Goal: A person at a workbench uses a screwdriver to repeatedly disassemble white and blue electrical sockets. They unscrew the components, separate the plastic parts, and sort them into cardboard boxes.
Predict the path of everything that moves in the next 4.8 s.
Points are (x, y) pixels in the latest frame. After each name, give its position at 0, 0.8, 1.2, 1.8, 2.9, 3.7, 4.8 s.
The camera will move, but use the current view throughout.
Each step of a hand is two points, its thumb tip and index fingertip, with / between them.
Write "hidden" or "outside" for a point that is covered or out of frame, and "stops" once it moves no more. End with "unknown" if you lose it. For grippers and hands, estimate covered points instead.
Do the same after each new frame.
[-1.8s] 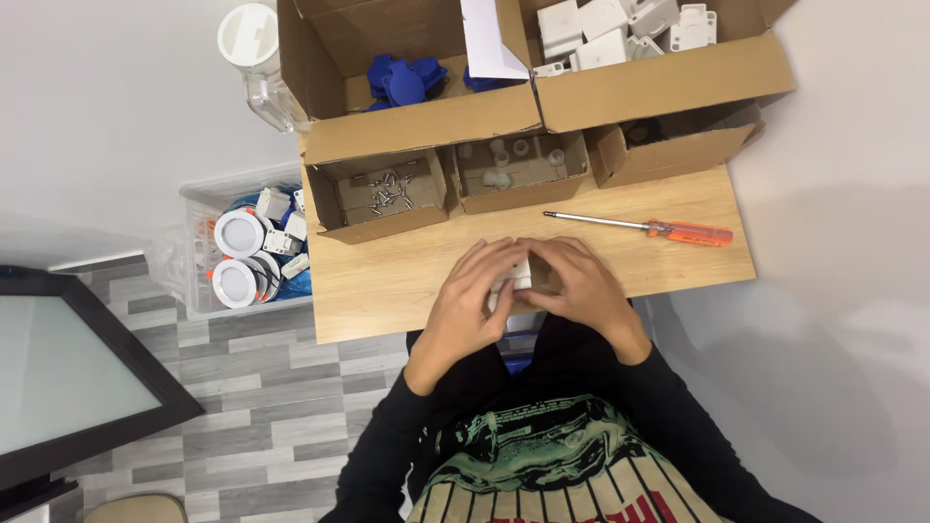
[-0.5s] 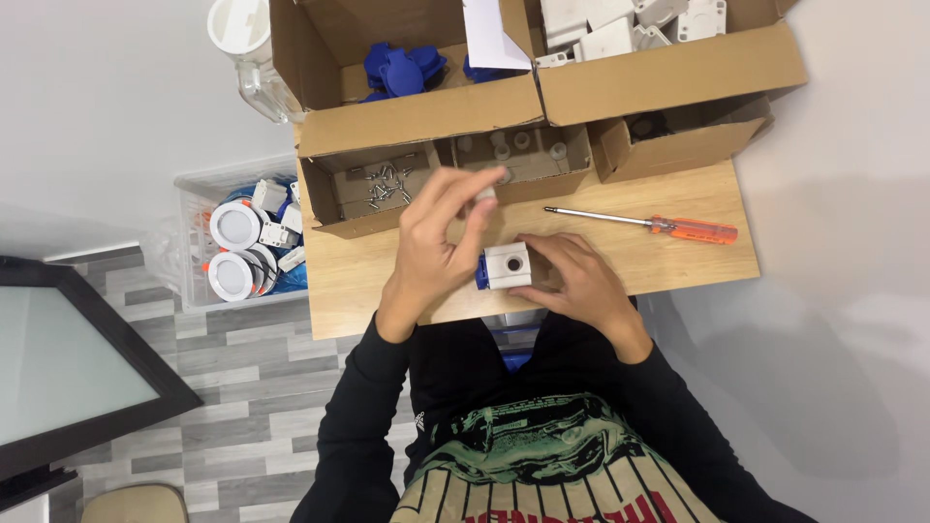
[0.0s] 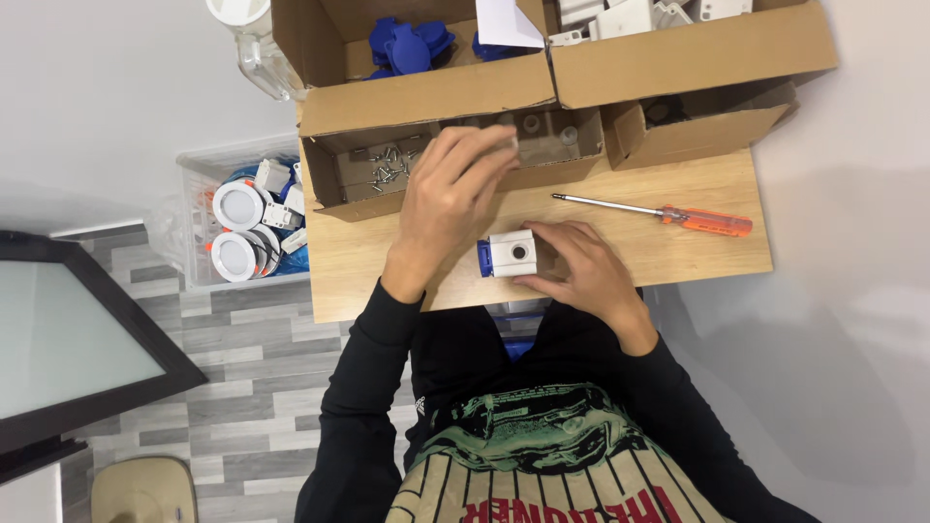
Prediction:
white and blue electrical socket: (507, 254) (505, 254) (476, 252) (492, 246) stops
orange-handled screwdriver: (660, 214) (660, 214) (661, 221) (637, 274) (631, 271) stops
left hand: (512, 158)/(516, 156) (494, 279)/(527, 257) (467, 279)/(488, 228) (506, 272)/(491, 225) stops
right hand: (519, 279)/(525, 222) (673, 232)/(705, 191) (690, 242)/(709, 225) (709, 271)/(704, 264) (687, 283)/(695, 266) (686, 287)/(690, 271) (681, 261)/(677, 263)

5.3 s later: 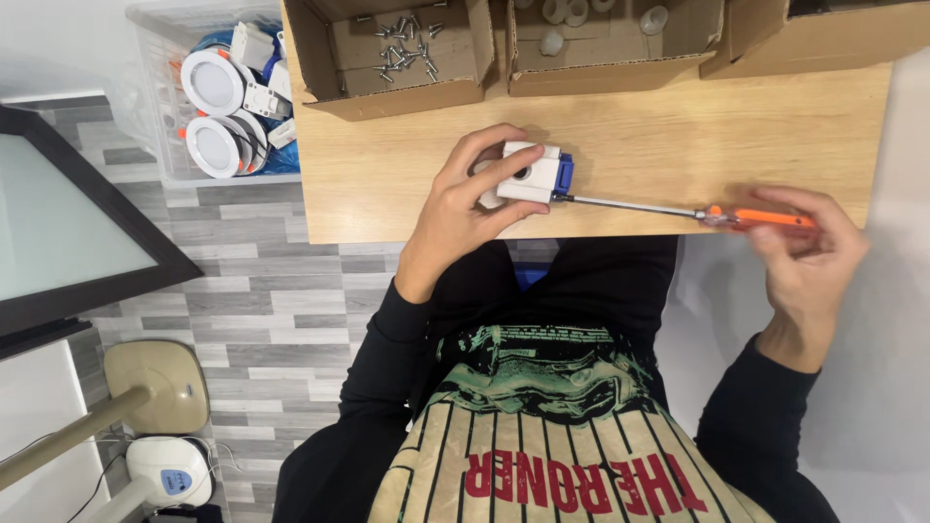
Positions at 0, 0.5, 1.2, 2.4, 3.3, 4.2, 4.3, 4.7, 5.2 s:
orange-handled screwdriver: (697, 215) (702, 216) (705, 220) (705, 223) (705, 224) (720, 225) (724, 224) (728, 225) (743, 224)
small metal screw: hidden hidden hidden (565, 194) (561, 194) (568, 189) (570, 187) (578, 191) (443, 33)
left hand: (547, 209)/(540, 151) (548, 205)/(541, 150) (550, 203)/(540, 148) (552, 203)/(542, 147) (550, 205)/(539, 147) (559, 213)/(541, 147) (564, 217)/(546, 158) (569, 211)/(575, 199) (430, 44)/(437, 51)
right hand: (750, 219)/(763, 192) (742, 240)/(776, 221) (751, 247)/(782, 228) (766, 218)/(763, 208) (757, 236)/(770, 226) (761, 252)/(789, 240) (765, 251)/(795, 241) (774, 254)/(798, 245) (790, 254)/(817, 247)

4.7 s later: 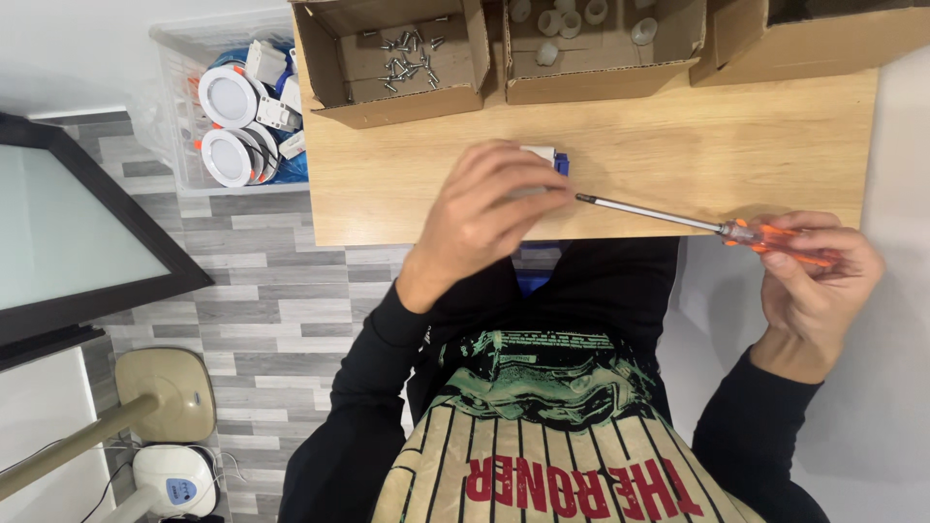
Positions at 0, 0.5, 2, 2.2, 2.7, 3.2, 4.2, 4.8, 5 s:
white and blue electrical socket: (535, 169) (535, 169) (532, 190) stops
orange-handled screwdriver: (722, 228) (738, 227) (706, 225) (698, 223) (692, 221) stops
small metal screw: (571, 193) (440, 45) hidden hidden hidden hidden hidden hidden hidden
left hand: (564, 212)/(569, 200) (428, 54)/(435, 61) (542, 215)/(557, 171) (546, 217)/(557, 170) (553, 218)/(558, 171) stops
right hand: (768, 256)/(792, 247) (784, 255)/(811, 249) (790, 230)/(790, 222) (780, 227)/(780, 220) (772, 217)/(762, 218) (739, 245)/(751, 224) (729, 252)/(754, 231) (745, 238)/(756, 225) (741, 244)/(764, 219)

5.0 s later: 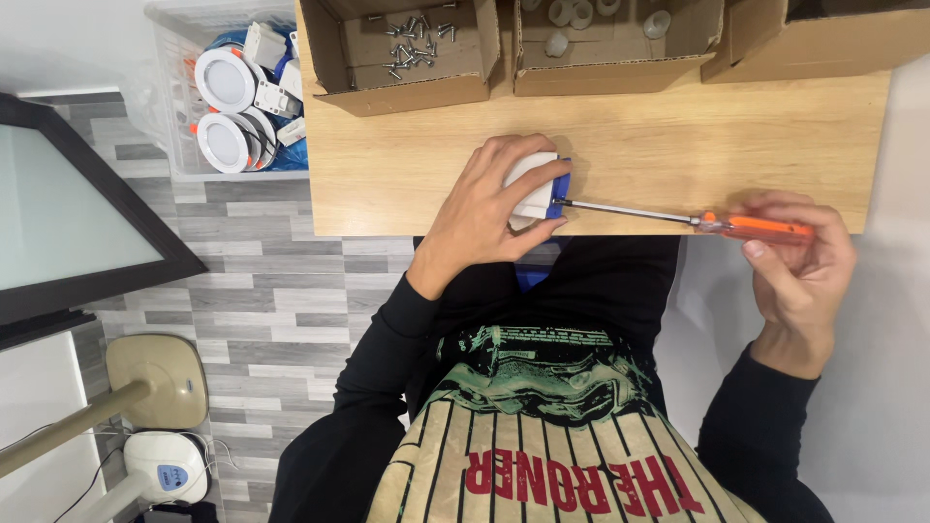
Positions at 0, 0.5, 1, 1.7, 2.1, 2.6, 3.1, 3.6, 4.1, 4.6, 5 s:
orange-handled screwdriver: (693, 221) (695, 221) (690, 228) (688, 231) (695, 227) (690, 232) (692, 228) (698, 227) (691, 228) (699, 232) (724, 230)
left hand: (565, 215)/(566, 166) (566, 215)/(565, 167) (567, 215)/(566, 166) (566, 215)/(565, 166) (566, 214)/(565, 165) (567, 214)/(566, 165) (566, 215)/(566, 164) (555, 210)/(560, 152) (555, 208)/(556, 148) (558, 208)/(555, 152) (566, 202)/(565, 190)
right hand: (747, 244)/(771, 218) (745, 235)/(766, 218) (747, 223)/(750, 213) (760, 215)/(731, 242) (737, 249)/(761, 232) (749, 228)/(744, 222) (768, 211)/(734, 237) (735, 252)/(763, 235) (741, 238)/(753, 228) (745, 256)/(764, 243) (772, 254)/(793, 242)

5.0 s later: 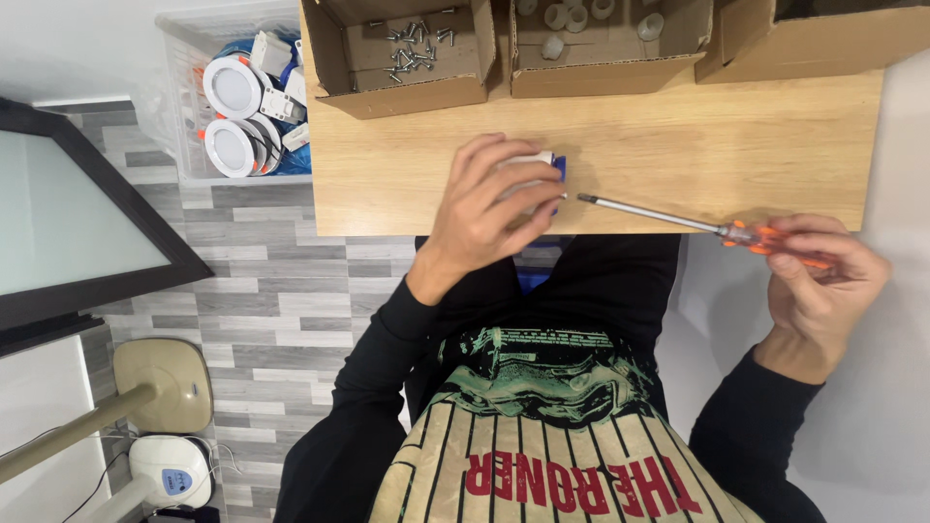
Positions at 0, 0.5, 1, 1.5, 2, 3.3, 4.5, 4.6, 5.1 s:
orange-handled screwdriver: (722, 231) (740, 218) (734, 218) (723, 229) (706, 235) (689, 238) stops
left hand: (563, 203)/(561, 191) (439, 63)/(411, 83) (573, 216)/(551, 152) (573, 229)/(554, 182) (566, 226)/(553, 203) (560, 221)/(567, 198) (546, 220)/(567, 198) stops
right hand: (770, 254)/(791, 243) (800, 250)/(811, 237) (794, 248)/(808, 234) (800, 250)/(813, 237) (787, 253)/(795, 236) (760, 270)/(754, 224) (753, 245)/(766, 233) (749, 249)/(767, 239) (761, 234)/(744, 228)

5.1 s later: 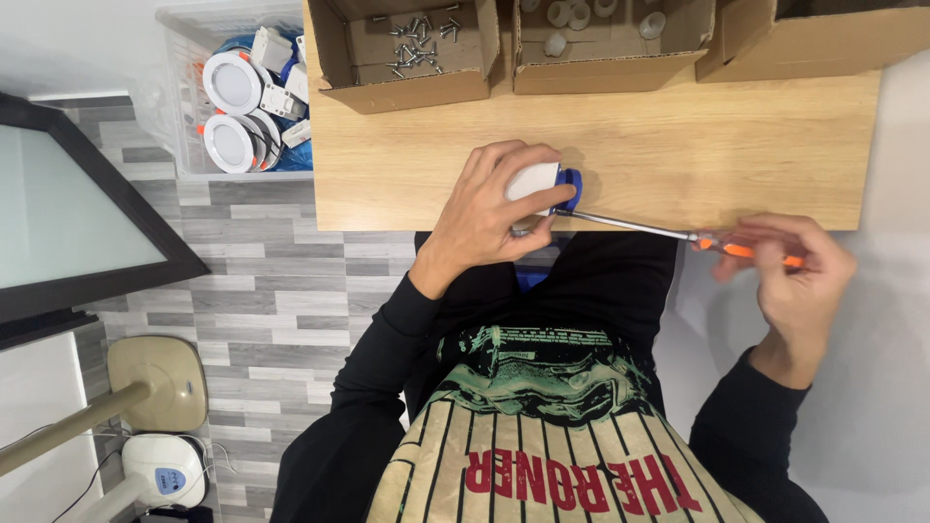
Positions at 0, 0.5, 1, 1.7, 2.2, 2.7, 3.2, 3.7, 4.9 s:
orange-handled screwdriver: (692, 237) (699, 234) (693, 238) (692, 238) (697, 231) (697, 222) (702, 228) (702, 223) (761, 229)
small metal screw: (555, 211) (555, 211) (555, 212) (556, 211) (557, 208) (557, 204) (557, 206) (557, 200) (438, 59)
left hand: (549, 212)/(570, 192) (550, 212)/(573, 194) (549, 215)/(572, 194) (552, 213)/(571, 193) (552, 214)/(573, 195) (550, 209)/(572, 192) (552, 214)/(571, 193) (556, 213)/(576, 193) (433, 64)/(419, 65)
right hand: (762, 232)/(746, 226) (742, 260)/(777, 244) (753, 231)/(750, 230) (761, 223)/(750, 240) (747, 240)/(760, 216) (746, 238)/(787, 210) (765, 245)/(791, 224) (775, 225)/(797, 203) (830, 273)/(847, 274)

